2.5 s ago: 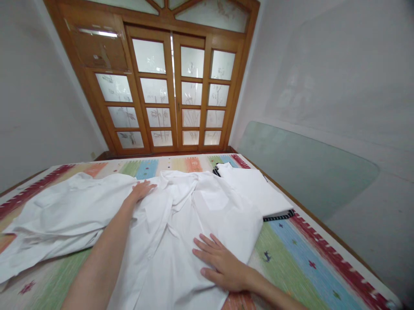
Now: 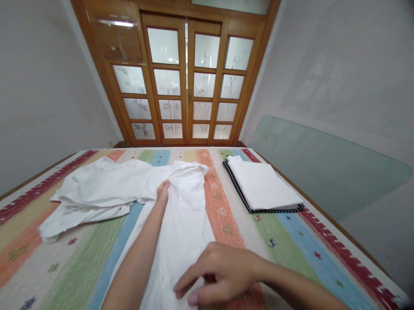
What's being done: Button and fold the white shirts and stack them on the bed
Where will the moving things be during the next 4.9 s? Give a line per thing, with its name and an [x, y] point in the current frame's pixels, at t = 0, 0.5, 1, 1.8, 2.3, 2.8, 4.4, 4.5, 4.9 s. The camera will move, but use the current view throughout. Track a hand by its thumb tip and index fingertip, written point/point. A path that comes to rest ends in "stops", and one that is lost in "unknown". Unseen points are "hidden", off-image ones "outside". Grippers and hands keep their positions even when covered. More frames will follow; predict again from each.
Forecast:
white button-up shirt: [178, 214] [176, 211] [172, 208] [173, 211] [171, 209] [171, 210] [174, 209] [175, 208] [178, 208]
left hand: [170, 177]/[171, 183] [168, 176]/[170, 181] [164, 175]/[164, 179] [161, 183]/[160, 185] [143, 183]/[143, 185] [134, 184]/[139, 179] [133, 184]/[136, 184] unknown
right hand: [194, 296]/[176, 292] [201, 185]/[201, 182] [196, 175]/[195, 175] [195, 177]/[197, 175] [184, 178]/[184, 175] [197, 170]/[198, 167] [204, 158]/[211, 160] [214, 152]/[222, 156] [231, 149]/[239, 150]

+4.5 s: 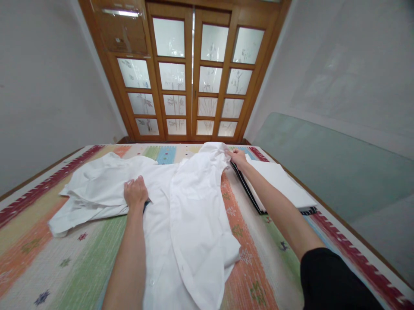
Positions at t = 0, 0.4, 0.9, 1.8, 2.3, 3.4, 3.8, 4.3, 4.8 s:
right hand: [223, 151]/[232, 154] [241, 147]/[250, 149] [242, 165]/[238, 167] [229, 200]/[234, 207] [232, 214]/[221, 207] [225, 223]/[231, 225] [262, 159]/[264, 163] [282, 163]/[282, 165] [232, 195]/[226, 187]

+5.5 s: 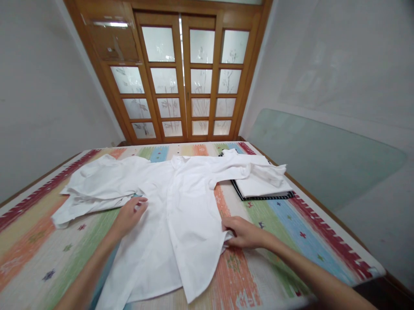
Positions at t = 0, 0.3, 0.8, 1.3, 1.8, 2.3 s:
white button-up shirt: [177, 202] [178, 205] [179, 209] [178, 209] [178, 212] [180, 211]
left hand: [147, 205]/[146, 203] [127, 250]/[125, 244] [125, 286]/[125, 265] [134, 299]/[133, 273] [116, 294]/[108, 299] [133, 303]/[133, 272]
right hand: [227, 242]/[226, 238] [246, 234]/[249, 233] [246, 239]/[249, 240] [257, 255]/[260, 257] [258, 256]/[261, 256] [255, 262]/[245, 249]

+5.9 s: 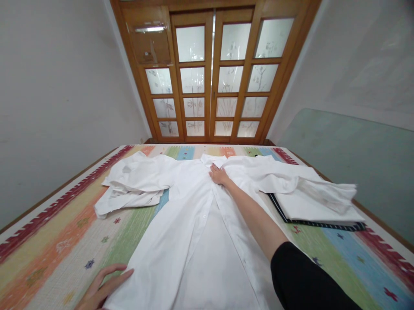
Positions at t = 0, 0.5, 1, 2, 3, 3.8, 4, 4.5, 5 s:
white button-up shirt: [208, 211] [208, 210] [211, 214] [212, 217] [212, 220] [215, 222] [215, 222] [215, 222] [212, 217]
right hand: [210, 173]/[211, 167] [210, 195]/[205, 188] [195, 252]/[197, 253] [229, 252]/[221, 256] [328, 293]/[309, 265] [334, 306]/[312, 270] outside/[295, 303] [243, 268]/[237, 257] [217, 262]/[208, 241]

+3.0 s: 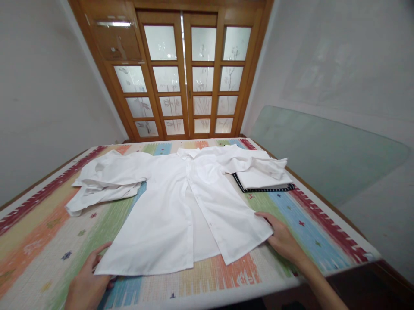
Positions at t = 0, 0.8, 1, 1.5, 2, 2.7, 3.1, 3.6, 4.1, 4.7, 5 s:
white button-up shirt: [186, 200] [187, 200] [187, 200] [187, 200] [187, 199] [186, 199] [186, 196] [187, 193] [189, 191] [190, 195] [189, 196]
right hand: [264, 231]/[255, 217] [267, 237]/[256, 219] [254, 259]/[242, 241] [206, 227]/[203, 221] [189, 229]/[182, 216] [190, 232]/[181, 214] [189, 232]/[182, 215] [190, 232]/[182, 216] [191, 236]/[187, 222] [193, 234]/[190, 221] [194, 236]/[192, 223]

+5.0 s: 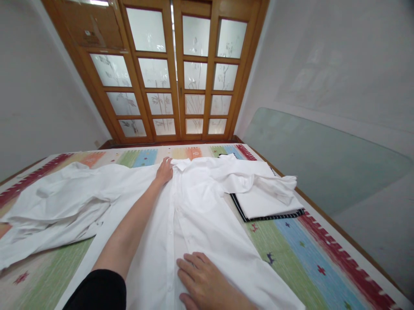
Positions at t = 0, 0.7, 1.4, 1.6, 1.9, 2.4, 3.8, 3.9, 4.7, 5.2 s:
white button-up shirt: [177, 219] [175, 229] [178, 234] [178, 233] [179, 232] [178, 234] [176, 237] [175, 237] [178, 233] [177, 233]
left hand: [170, 169]/[172, 160] [171, 194]/[173, 185] [169, 196]/[171, 191] [168, 200]/[172, 193] [171, 204]/[172, 193] [175, 202]/[179, 197] [179, 208]/[181, 194] [179, 208]/[181, 194] [181, 211]/[184, 198] [178, 211]/[181, 196]
right hand: [180, 304]/[178, 279] outside outside outside outside [213, 297]/[213, 295] outside outside [222, 242]/[220, 233] [229, 253]/[230, 229]

